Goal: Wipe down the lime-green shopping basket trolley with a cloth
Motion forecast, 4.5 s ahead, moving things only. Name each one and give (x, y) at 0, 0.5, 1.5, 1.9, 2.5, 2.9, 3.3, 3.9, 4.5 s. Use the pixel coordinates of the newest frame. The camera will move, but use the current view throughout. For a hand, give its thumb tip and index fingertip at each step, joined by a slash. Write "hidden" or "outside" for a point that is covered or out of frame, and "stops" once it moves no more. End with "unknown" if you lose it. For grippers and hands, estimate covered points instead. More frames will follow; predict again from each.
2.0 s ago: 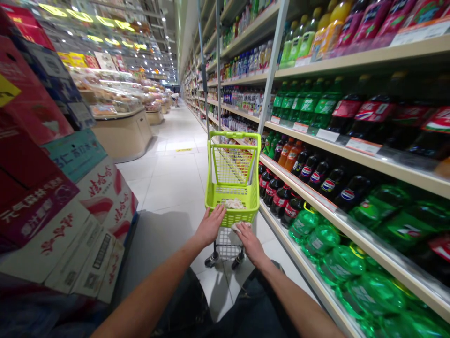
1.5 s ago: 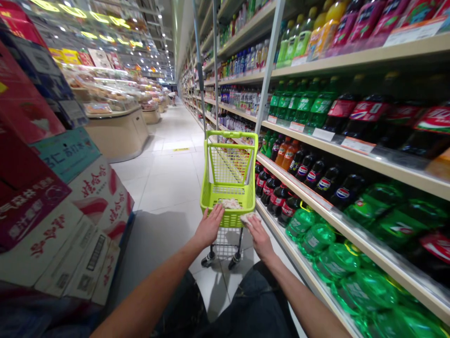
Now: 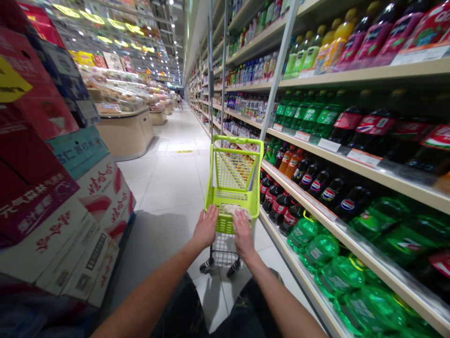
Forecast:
lime-green shopping basket trolley: (233, 193) (235, 192) (236, 192) (235, 192) (235, 192) (234, 190) (229, 188) (222, 189) (219, 190)
small white cloth: (239, 212) (232, 211) (234, 212) (245, 212) (243, 211) (258, 210) (249, 214) (262, 211) (246, 200)
left hand: (210, 229)/(218, 210) (206, 229)/(214, 210) (210, 228)/(216, 210) (209, 228)/(215, 210) (210, 223)/(216, 212) (228, 231)/(232, 221) (228, 225)/(239, 209) (216, 210)/(226, 194) (239, 214)/(243, 196)
right hand: (238, 224)/(230, 213) (234, 224)/(225, 214) (234, 226)/(226, 217) (247, 225)/(238, 215) (240, 225)/(232, 215) (259, 221)/(252, 211) (249, 232)/(242, 218) (257, 223)/(253, 209) (245, 207)/(247, 194)

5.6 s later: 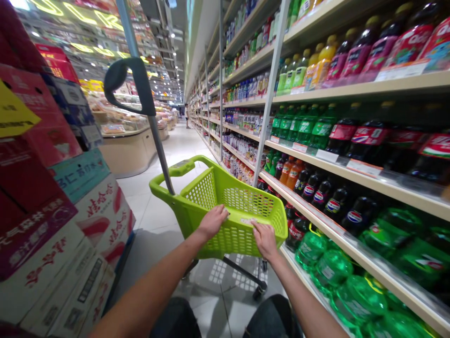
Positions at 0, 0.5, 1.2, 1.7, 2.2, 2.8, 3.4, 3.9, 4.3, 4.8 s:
lime-green shopping basket trolley: (219, 208) (217, 213) (212, 216) stops
small white cloth: (254, 223) (252, 225) (249, 226) (248, 226) (247, 225) (249, 225) (249, 225) (252, 224) (238, 221) (231, 221)
left hand: (225, 217)/(228, 215) (211, 217)/(215, 213) (187, 215)/(198, 209) (198, 220)/(206, 214) (190, 214)/(198, 208) (188, 212)/(194, 204) (193, 213)/(198, 205) (194, 210)/(198, 204) (233, 221)/(237, 213) (207, 223)/(210, 214)
right hand: (254, 230)/(250, 224) (254, 230)/(249, 224) (252, 231)/(247, 224) (251, 233)/(246, 226) (250, 233)/(245, 225) (252, 231)/(246, 223) (251, 230)/(246, 222) (253, 229)/(248, 221) (242, 233)/(239, 218) (235, 228)/(227, 216)

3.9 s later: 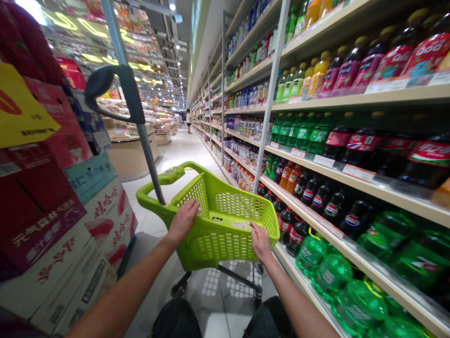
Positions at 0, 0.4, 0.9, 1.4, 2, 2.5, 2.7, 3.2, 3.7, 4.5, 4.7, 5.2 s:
lime-green shopping basket trolley: (210, 217) (211, 215) (212, 219) (212, 216) (216, 214) (218, 215) (217, 214) (218, 213) (218, 214) (220, 215) stops
small white cloth: (252, 225) (239, 223) (232, 222) (256, 227) (245, 223) (253, 222) (283, 227) (286, 227) (288, 228) (266, 223) (286, 226) (285, 227)
left hand: (197, 211)/(201, 205) (234, 222)/(238, 215) (209, 224)/(213, 215) (211, 221)/(213, 221) (219, 221)/(221, 217) (220, 221)/(224, 216) (220, 222)/(224, 216) (222, 222)/(225, 217) (223, 224)/(224, 217) (226, 226)/(227, 218) (227, 227)/(227, 218) (230, 230)/(230, 221)
right hand: (253, 231)/(249, 223) (243, 234)/(240, 220) (236, 229)/(228, 217) (263, 239)/(253, 230) (252, 232)/(244, 222) (256, 235)/(246, 226) (283, 239)/(276, 229) (285, 239)/(278, 228) (285, 239)/(280, 228) (271, 237)/(263, 225) (282, 238)/(276, 227) (281, 239)/(275, 226)

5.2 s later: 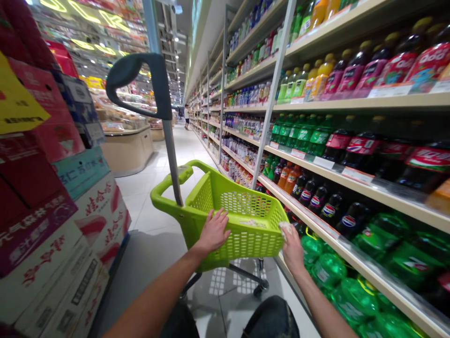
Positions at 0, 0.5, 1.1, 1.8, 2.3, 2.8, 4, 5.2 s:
small white cloth: (285, 226) (286, 227) (257, 223) (283, 226) (265, 224) (270, 223) (288, 227) (256, 222)
right hand: (281, 239)/(275, 226) (282, 239)/(276, 226) (265, 238)/(256, 224) (282, 238)/(274, 226) (268, 234)/(261, 222) (271, 227)/(272, 218) (286, 235)/(278, 224) (266, 234)/(256, 222)

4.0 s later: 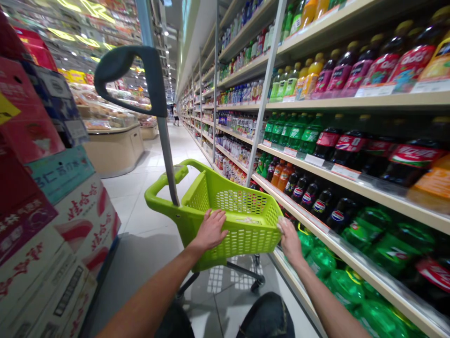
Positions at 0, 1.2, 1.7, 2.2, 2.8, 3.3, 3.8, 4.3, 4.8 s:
small white cloth: (281, 224) (250, 221) (257, 222) (269, 223) (277, 223) (283, 223) (268, 218) (226, 209) (184, 115)
left hand: (228, 230)/(228, 218) (226, 229)/(228, 217) (226, 229)/(228, 218) (228, 230)/(229, 219) (228, 232)/(230, 219) (213, 224)/(217, 212) (178, 212)/(178, 199) (186, 214)/(189, 202) (185, 217)/(190, 203)
right hand: (279, 232)/(271, 222) (260, 232)/(250, 221) (266, 234)/(257, 221) (271, 233)/(264, 222) unknown

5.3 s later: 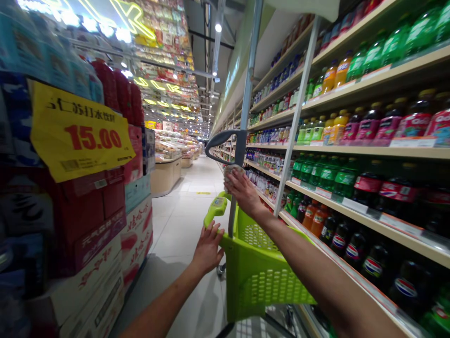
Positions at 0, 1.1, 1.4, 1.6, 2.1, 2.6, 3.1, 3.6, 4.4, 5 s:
lime-green shopping basket trolley: (255, 253) (259, 251) (258, 251) (255, 251) (255, 251) (254, 251) (256, 250) (254, 252) (250, 252) (250, 246)
small white cloth: (233, 176) (237, 238) (270, 250) (251, 244) (262, 247) (271, 247) (305, 255) (311, 259) (255, 248) (239, 237)
left hand: (221, 246)/(225, 231) (221, 245)/(225, 232) (221, 244)/(224, 231) (222, 243)/(224, 231) (224, 242)/(225, 231) (224, 243)/(224, 229) (224, 242)/(225, 228) (218, 240)/(218, 230) (209, 240)/(211, 231) (222, 248)/(225, 234)
right hand: (233, 191)/(223, 187) (232, 247)/(231, 232) (271, 261)/(261, 248) (258, 261)/(247, 244) (270, 266)/(257, 246) (281, 269)/(266, 249) (306, 271)/(293, 251) (315, 273)/(303, 258) (262, 268)/(250, 247) (242, 254)/(234, 239)

